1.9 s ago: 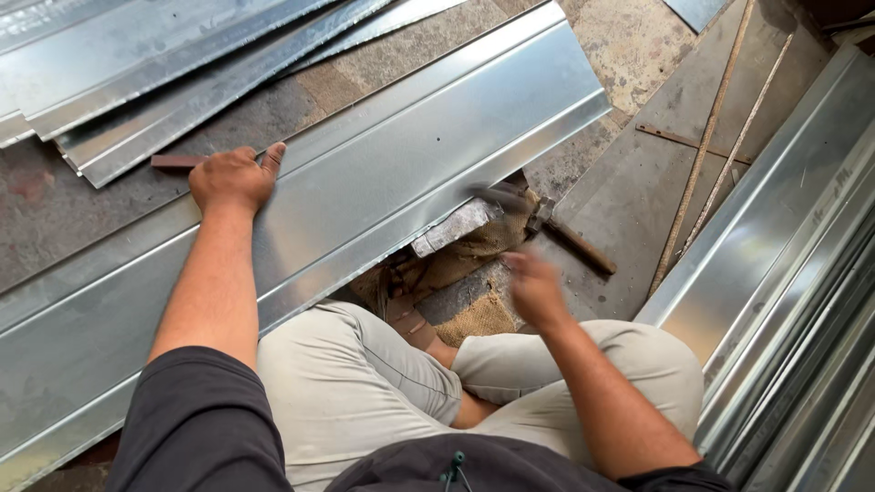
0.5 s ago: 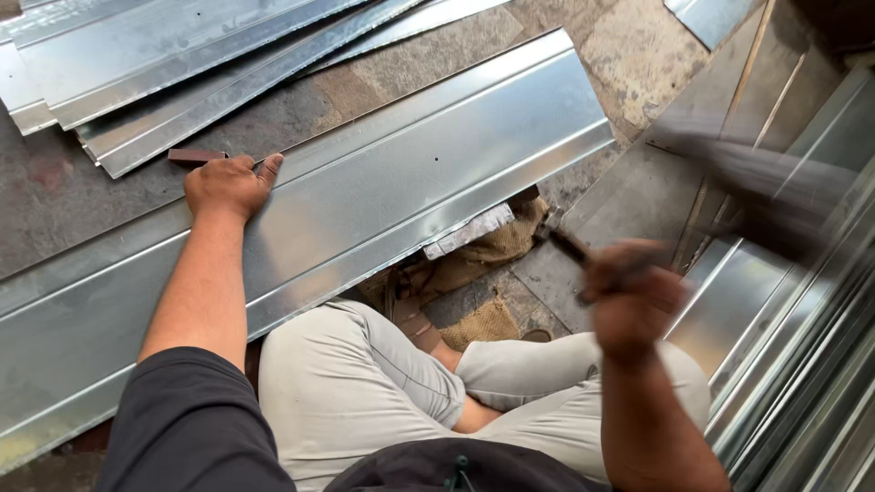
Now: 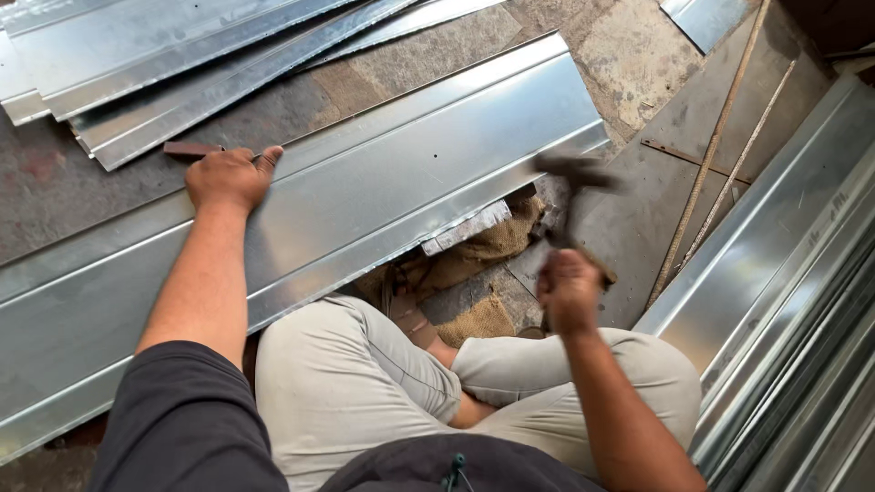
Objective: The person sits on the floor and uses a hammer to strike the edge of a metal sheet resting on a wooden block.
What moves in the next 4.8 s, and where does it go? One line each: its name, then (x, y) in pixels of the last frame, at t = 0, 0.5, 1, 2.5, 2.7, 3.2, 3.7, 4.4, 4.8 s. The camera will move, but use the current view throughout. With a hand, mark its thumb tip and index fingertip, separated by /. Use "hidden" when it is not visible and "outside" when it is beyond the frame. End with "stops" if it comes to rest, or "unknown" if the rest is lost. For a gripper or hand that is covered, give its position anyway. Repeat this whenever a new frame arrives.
long galvanized metal sheet: (304, 227) (366, 198) (373, 195) (361, 199) (351, 202) (345, 205) (341, 215) (332, 217) (331, 220)
dark ball-peen hammer: (569, 212) (758, 296) (573, 233) (464, 259) (556, 226) (499, 238) (475, 255) (525, 241) (480, 247)
left hand: (282, 151)/(253, 168) (361, 125)/(328, 151) (367, 123)/(335, 146) (353, 130)/(321, 159) (341, 130)/(311, 152) (334, 134)/(304, 153) (329, 141)/(300, 159) (319, 144)/(290, 165) (316, 145)/(287, 169)
right hand: (565, 255)/(547, 275) (713, 341)/(663, 309) (568, 267)/(545, 280) (479, 277)/(478, 282) (544, 262)/(531, 272) (508, 266)/(502, 292) (479, 272)/(485, 293) (525, 269)/(512, 290) (490, 261)/(489, 286)

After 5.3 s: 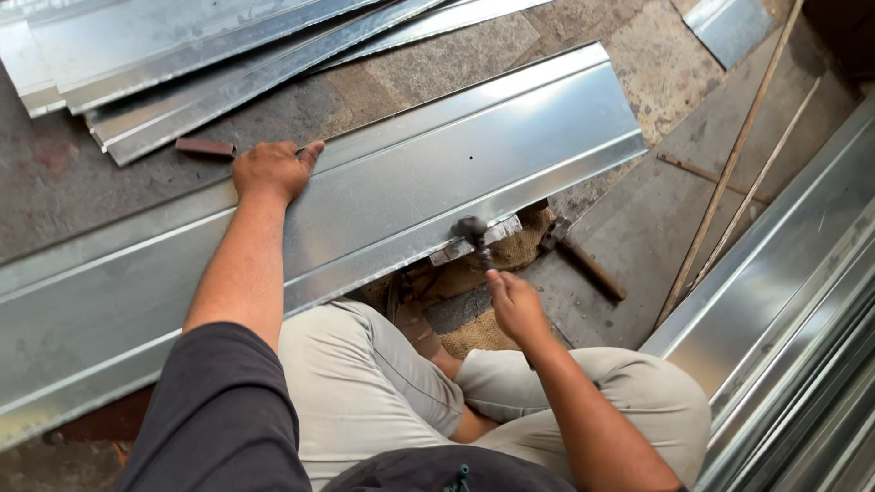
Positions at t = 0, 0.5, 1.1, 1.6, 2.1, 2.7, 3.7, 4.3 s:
long galvanized metal sheet: (335, 215) (327, 215) (320, 222) (315, 224) (311, 227) (300, 225) (284, 231) (267, 239)
dark ball-peen hammer: (483, 253) (540, 264) (496, 250) (543, 267) (607, 293) (576, 276) (515, 242) (529, 262)
left hand: (322, 144)/(293, 166) (313, 147)/(283, 170) (302, 154)/(272, 171) (297, 155)/(267, 172) (292, 157)/(262, 176) (280, 158)/(251, 177) (405, 117)/(370, 116) (384, 126)/(347, 151)
right hand: (500, 269)/(501, 288) (527, 282)/(513, 274) (517, 266)/(511, 286) (542, 287)/(527, 283) (570, 290)/(547, 273) (551, 274)/(539, 259) (519, 258)/(511, 276) (514, 278)/(512, 274)

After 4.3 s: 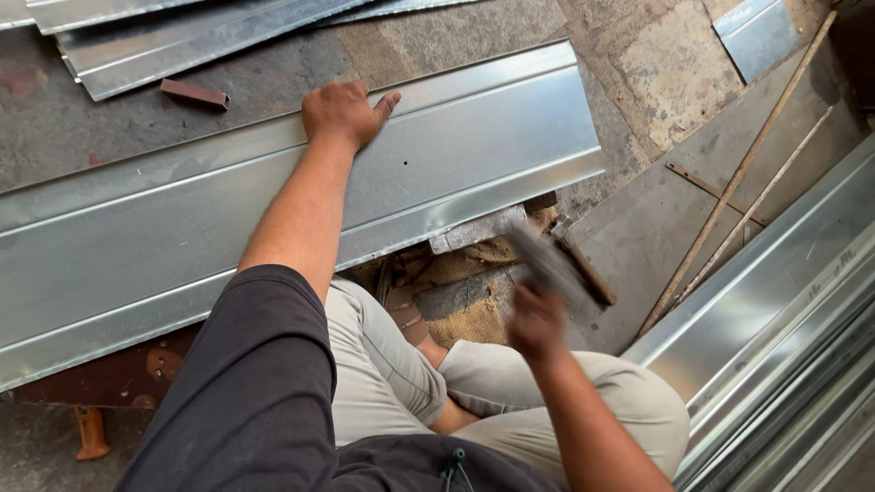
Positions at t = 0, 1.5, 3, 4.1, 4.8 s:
long galvanized metal sheet: (260, 208) (240, 221) (223, 223) (224, 215) (249, 209)
dark ball-peen hammer: (539, 268) (590, 212) (803, 373) (748, 228) (686, 241)
left hand: (400, 103)/(357, 124) (399, 174)/(370, 123) (370, 180)/(337, 130) (365, 177)/(332, 128) (411, 158)/(379, 113)
right hand: (522, 283)/(518, 278) (590, 256)/(579, 260) (728, 351)/(715, 315) (682, 279)/(664, 264) (664, 283)/(627, 260)

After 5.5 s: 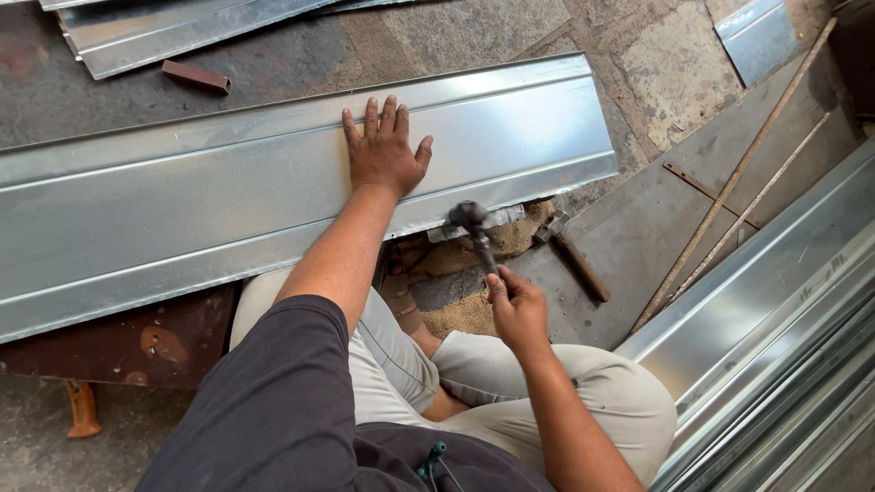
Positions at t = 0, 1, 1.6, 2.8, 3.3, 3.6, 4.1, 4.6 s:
long galvanized metal sheet: (265, 182) (250, 188) (240, 194) (221, 197) (212, 191) (213, 191) (204, 195) (195, 187)
dark ball-peen hammer: (481, 243) (526, 249) (475, 245) (486, 233) (472, 242) (698, 307) (695, 228) (546, 187)
left hand: (427, 139)/(401, 106) (404, 142)/(379, 114) (390, 145)/(365, 119) (369, 145)/(345, 119) (358, 144)/(334, 119) (352, 144)/(328, 119) (348, 148)/(324, 122) (331, 145)/(307, 121)
right hand: (500, 273)/(501, 261) (517, 289)/(519, 270) (488, 276)/(488, 267) (497, 265)/(498, 256) (476, 274)/(480, 261) (611, 325)/(606, 276) (628, 289)/(619, 249) (540, 259)/(538, 252)

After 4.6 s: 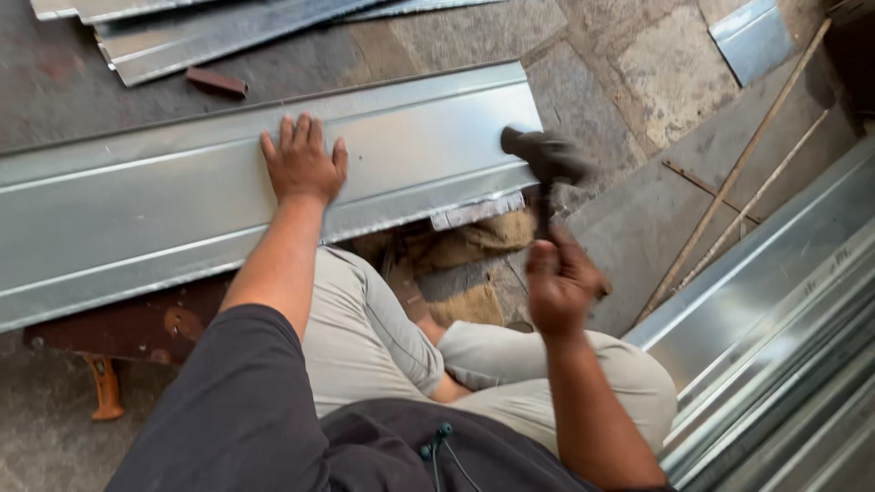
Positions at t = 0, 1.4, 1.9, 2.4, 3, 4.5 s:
long galvanized metal sheet: (215, 191) (205, 195) (203, 197) (206, 196) (203, 198) (171, 212)
dark ball-peen hammer: (547, 189) (599, 270) (689, 292) (663, 240) (655, 236) (598, 209)
left hand: (342, 151)/(319, 128) (331, 156)/(311, 128) (330, 156)/(310, 128) (332, 155)/(312, 127) (327, 156)/(306, 128) (390, 100)/(360, 94)
right hand: (542, 259)/(540, 253) (571, 291)/(552, 267) (605, 285)/(603, 270) (605, 278)/(604, 248) (606, 267)/(603, 240) (592, 254)/(586, 245)

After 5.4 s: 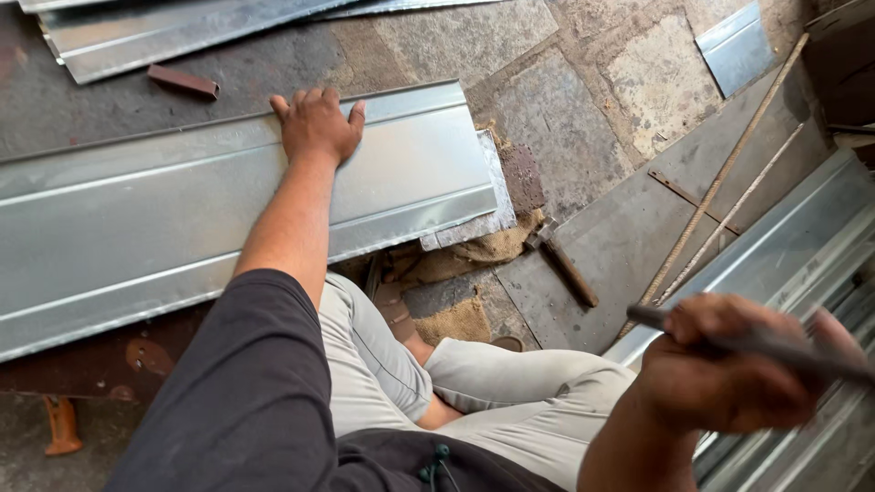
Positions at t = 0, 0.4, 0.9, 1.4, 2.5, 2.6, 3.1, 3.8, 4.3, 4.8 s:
long galvanized metal sheet: (134, 224) (118, 229) (127, 240) (123, 231) (129, 218) (127, 214) (129, 214) (130, 227) (121, 228) (108, 224)
dark ball-peen hammer: (779, 348) (576, 224) (538, 239) (526, 225) (568, 234) (522, 218) (524, 228) (519, 218) (480, 238) (537, 262)
left hand: (360, 104)/(331, 96) (351, 111)/(325, 101) (350, 109)/(325, 110) (383, 158)/(369, 121) (405, 182)/(371, 99) (406, 183)/(372, 99) (406, 178)/(372, 94) (402, 178)/(367, 96) (397, 185)/(365, 101) (391, 187)/(366, 104)
right hand: (722, 343)/(730, 307) (570, 278)/(576, 263) (537, 275)/(542, 262) (523, 260)/(531, 246) (552, 266)/(559, 252) (520, 255)/(525, 243) (523, 262)/(536, 244) (518, 258)/(530, 241) (505, 269)/(507, 252) (516, 288)/(522, 267)

